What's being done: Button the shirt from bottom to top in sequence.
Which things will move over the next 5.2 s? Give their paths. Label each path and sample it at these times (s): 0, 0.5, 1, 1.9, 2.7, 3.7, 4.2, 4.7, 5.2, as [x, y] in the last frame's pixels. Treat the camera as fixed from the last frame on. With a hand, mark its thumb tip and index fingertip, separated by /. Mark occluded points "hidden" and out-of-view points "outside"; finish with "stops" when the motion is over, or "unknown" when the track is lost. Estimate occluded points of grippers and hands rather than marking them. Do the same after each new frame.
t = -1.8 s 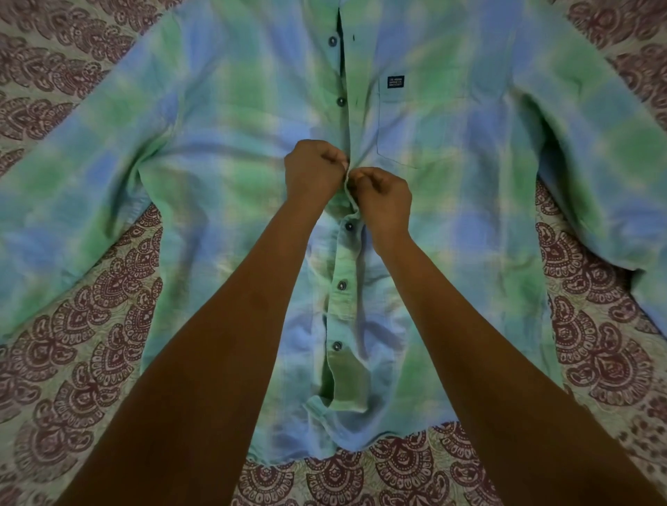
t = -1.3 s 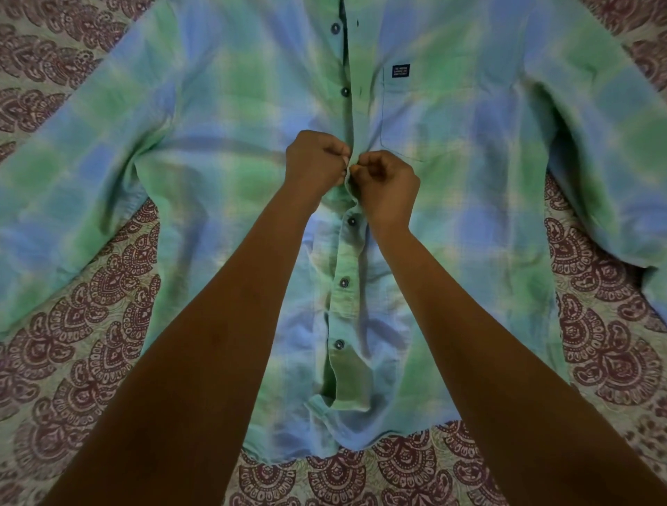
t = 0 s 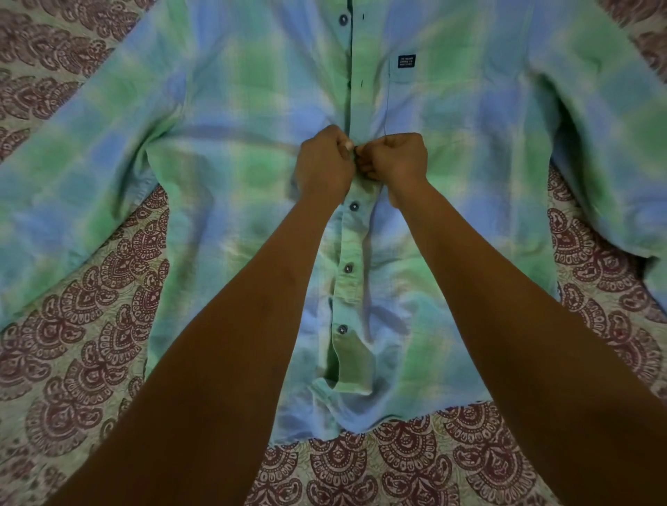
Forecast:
left hand: [334, 143]/[341, 144] [321, 135]/[332, 133] [323, 84]/[339, 73] [350, 86]/[360, 83] [360, 79]/[360, 77] [343, 77]/[350, 81] [341, 87]/[344, 86] [315, 26]/[332, 18] [350, 16]/[349, 10]
right hand: [357, 156]/[356, 165] [360, 132]/[360, 137] [342, 103]/[364, 67] [365, 95]/[361, 90] [359, 88]/[361, 87] [362, 78]/[357, 82] [360, 91]/[357, 91] [342, 49]/[369, 13] [371, 12]/[367, 26]

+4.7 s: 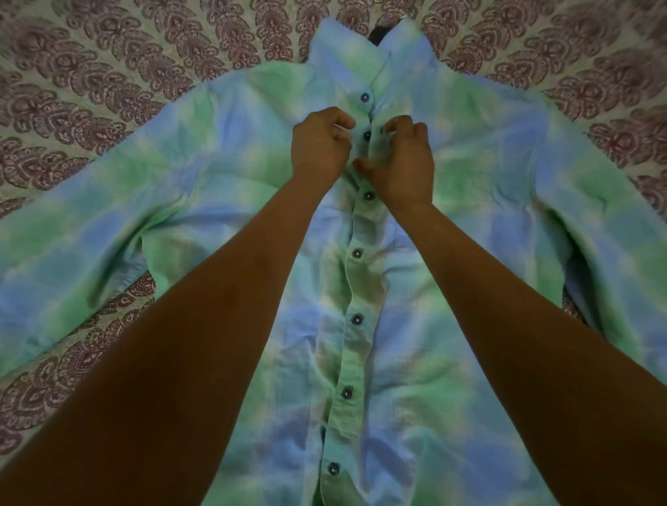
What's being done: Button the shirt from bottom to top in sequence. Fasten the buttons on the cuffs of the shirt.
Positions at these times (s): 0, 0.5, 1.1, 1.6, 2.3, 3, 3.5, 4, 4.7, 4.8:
left hand: [334, 138]/[350, 133] [368, 131]/[367, 126] [361, 136]/[367, 136] [361, 147]/[372, 146] [370, 148]/[370, 146] [362, 139]/[363, 138] [344, 151]/[351, 141] [368, 358]/[365, 328] outside outside
right hand: [358, 160]/[387, 132] [388, 131]/[383, 141] [380, 150]/[382, 148] [377, 153]/[379, 155] [367, 153]/[375, 152] [369, 147]/[370, 149] [377, 163]/[373, 158] [415, 387]/[438, 346] outside outside

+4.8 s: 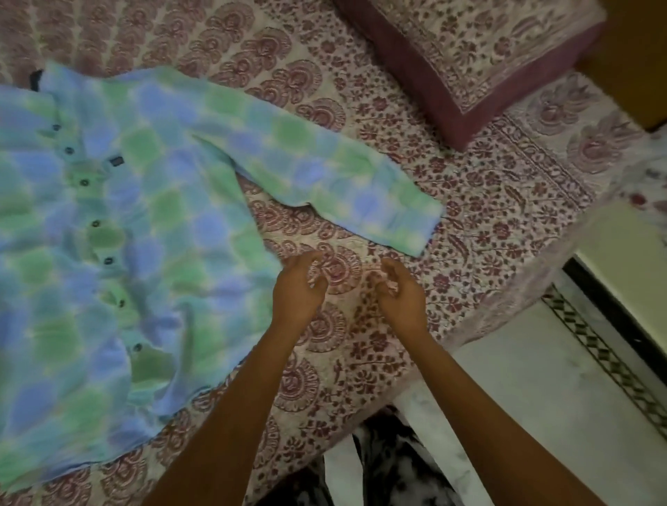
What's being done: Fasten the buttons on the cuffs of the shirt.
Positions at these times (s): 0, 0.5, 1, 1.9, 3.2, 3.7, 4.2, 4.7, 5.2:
green and blue plaid shirt: [105, 250] [105, 250] [128, 255] [111, 254] stops
left hand: [323, 278]/[323, 252] [391, 253]/[387, 236] [376, 236]/[380, 232] [377, 241]/[371, 228] [380, 230]/[385, 223] [382, 235]/[385, 228] [382, 235]/[380, 233] [381, 232]/[388, 231] [360, 219]/[369, 225]
right hand: [380, 279]/[384, 259] [412, 250]/[429, 230] [410, 219]/[408, 218] [408, 227]/[430, 228] [393, 229]/[396, 231] [391, 230]/[392, 238] [388, 231]/[391, 251] [386, 234]/[387, 236] [406, 246]/[406, 225]

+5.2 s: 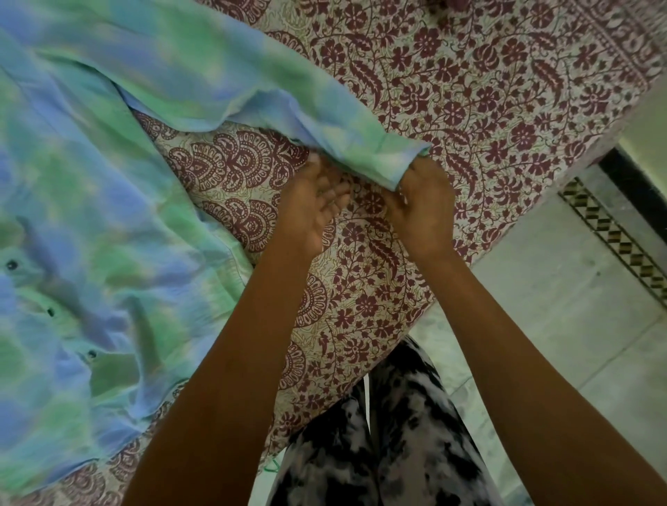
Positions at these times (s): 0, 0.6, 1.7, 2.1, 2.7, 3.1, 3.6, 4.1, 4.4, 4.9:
green and blue plaid shirt: [23, 254] [23, 251] outside outside outside outside outside [17, 261] [18, 270] [45, 260]
left hand: [319, 156]/[336, 162] [352, 206]/[342, 185] outside outside outside outside outside outside outside outside
right hand: [389, 187]/[387, 155] [401, 182]/[399, 184] outside outside outside outside outside outside outside outside

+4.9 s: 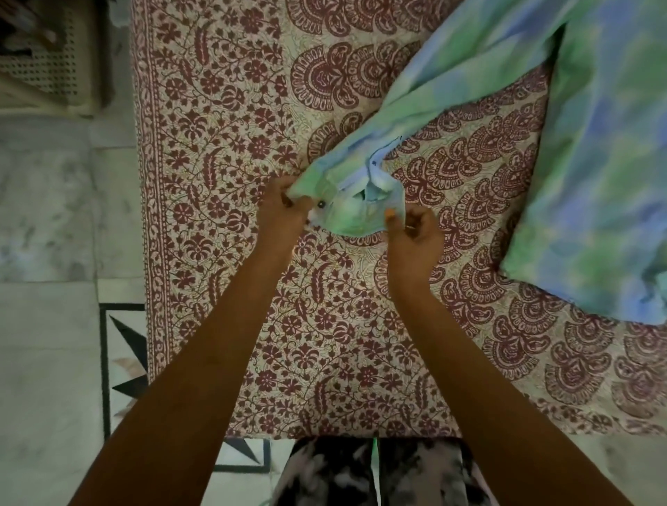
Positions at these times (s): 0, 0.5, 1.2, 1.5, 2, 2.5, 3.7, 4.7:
green and blue plaid shirt: [638, 125] [607, 155] [597, 156] [598, 159] [601, 160] [609, 158] [608, 157] [615, 161]
left hand: [308, 198]/[301, 183] [333, 211]/[330, 208] [344, 208]/[342, 204] [351, 213]/[348, 210] [359, 218]/[358, 217] [361, 220]/[362, 216] [379, 222]/[381, 220] [395, 219]/[400, 211]
right hand: [391, 212]/[396, 210] [358, 222]/[355, 212] [360, 210]/[354, 210] [371, 211]/[364, 212] [375, 222]/[370, 221] [376, 225]/[370, 223] [394, 228]/[394, 225] [410, 229]/[407, 221]

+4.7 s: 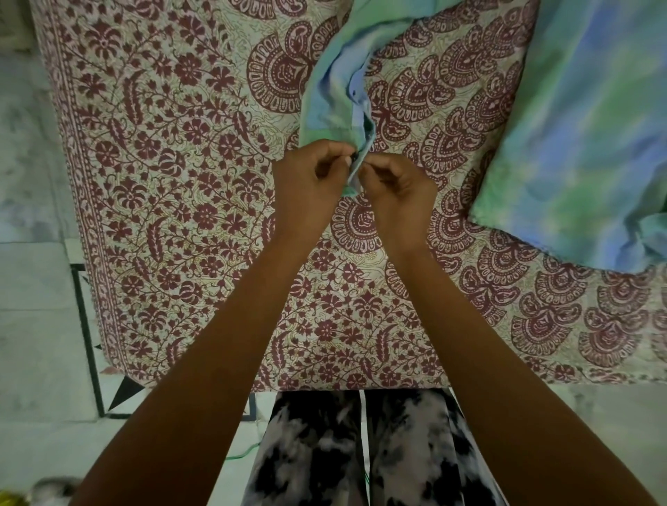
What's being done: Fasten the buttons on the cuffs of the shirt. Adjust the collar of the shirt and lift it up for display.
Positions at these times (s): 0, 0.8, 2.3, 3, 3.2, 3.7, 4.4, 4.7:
green and blue plaid shirt: [615, 94] [605, 94] [594, 69] outside outside stops
left hand: [343, 154]/[351, 145] [337, 161]/[345, 163] [261, 142]/[259, 136] [237, 163]/[224, 156] [285, 159]/[268, 136] outside unknown
right hand: [363, 168]/[360, 157] [357, 167]/[353, 169] [295, 170]/[313, 157] [317, 178]/[340, 164] [388, 162]/[405, 142] outside unknown

